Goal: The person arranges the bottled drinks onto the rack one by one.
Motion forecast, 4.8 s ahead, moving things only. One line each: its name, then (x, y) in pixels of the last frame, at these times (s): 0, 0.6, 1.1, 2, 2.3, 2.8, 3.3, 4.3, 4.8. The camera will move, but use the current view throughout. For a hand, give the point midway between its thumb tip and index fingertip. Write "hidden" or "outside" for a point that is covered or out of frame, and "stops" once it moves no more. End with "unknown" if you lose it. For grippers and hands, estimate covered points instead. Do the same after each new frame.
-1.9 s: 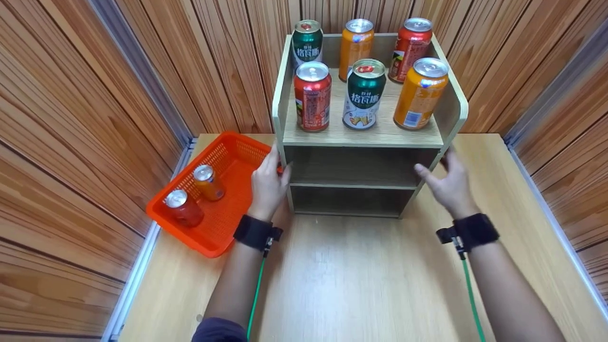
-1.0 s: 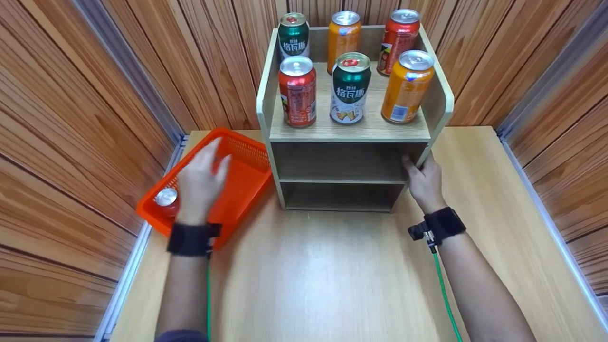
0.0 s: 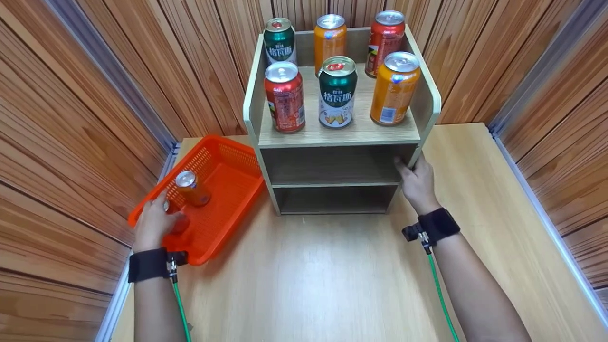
red drink can: (175, 218) (174, 216) (167, 207) (210, 196) (242, 201) (280, 216) (311, 227) (330, 237) (329, 240)
left hand: (180, 201) (175, 203) (167, 193) (218, 183) (250, 189) (291, 206) (321, 218) (339, 229) (339, 233)

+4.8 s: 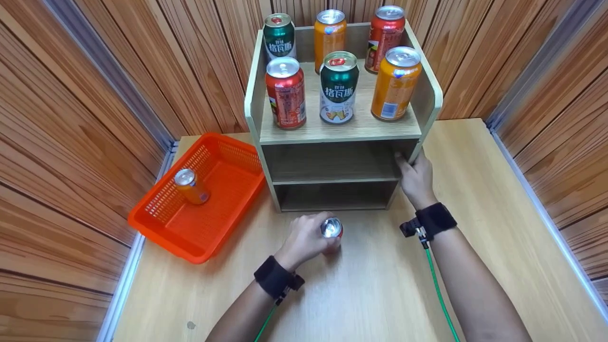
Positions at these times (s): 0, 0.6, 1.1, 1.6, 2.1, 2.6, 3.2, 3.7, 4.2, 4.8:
left hand: (340, 229) (341, 231) (309, 183) (252, 149) (266, 150) stops
right hand: (405, 149) (405, 148) (403, 148) (404, 148) (405, 148) (404, 146) (408, 182) (346, 223) (330, 236) (329, 227)

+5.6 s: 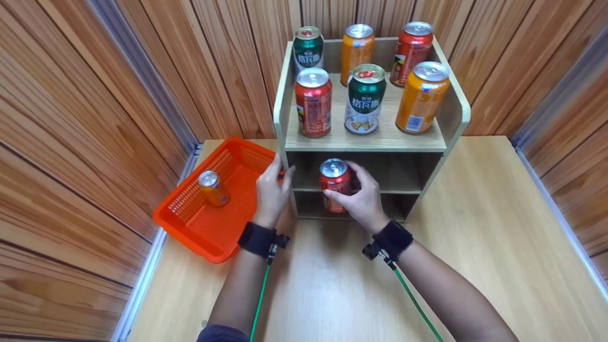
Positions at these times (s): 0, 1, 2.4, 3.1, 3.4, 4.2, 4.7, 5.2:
red drink can: (334, 185) (316, 166) stops
left hand: (294, 160) (295, 158) (294, 158) (294, 159) (293, 159) (237, 166) (222, 182) (221, 178)
right hand: (339, 178) (320, 154) (366, 172) (455, 158) (449, 157) (436, 155) stops

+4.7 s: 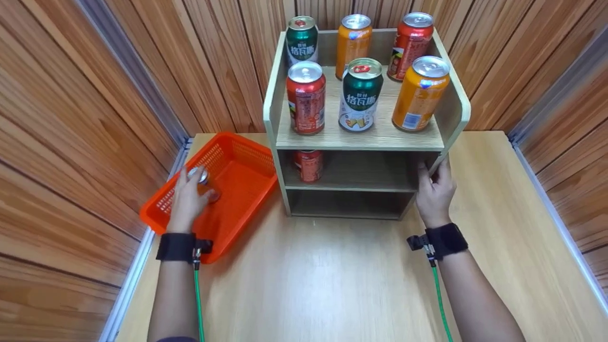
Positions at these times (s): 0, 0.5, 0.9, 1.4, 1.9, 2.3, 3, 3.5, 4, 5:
orange drink can: (204, 185) (207, 182) (209, 185) (213, 189) (234, 188) (281, 206) (341, 237) (355, 244) (356, 248) (351, 249)
left hand: (212, 179) (211, 174) (215, 178) (215, 178) (237, 173) (288, 197) (350, 231) (365, 238) (366, 243) (350, 216)

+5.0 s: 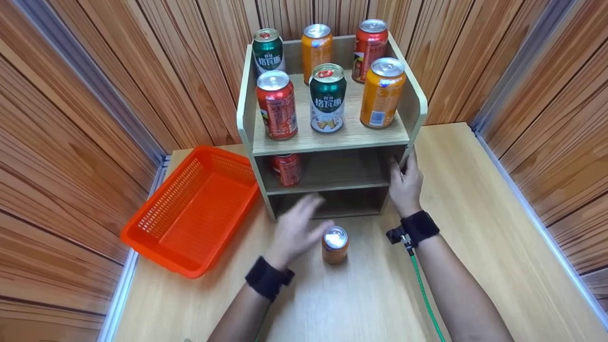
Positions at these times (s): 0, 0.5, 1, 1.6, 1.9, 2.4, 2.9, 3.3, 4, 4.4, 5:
orange drink can: (334, 245) (334, 245) (334, 245) (334, 245) (334, 245) (334, 245) (335, 244) (343, 235) (374, 184) (370, 171) hidden
left hand: (331, 214) (271, 169) (260, 159) stops
right hand: (403, 150) (402, 150) (402, 149) (401, 149) (405, 169) (345, 247) (338, 244) (344, 234) (379, 179) (377, 165) unknown

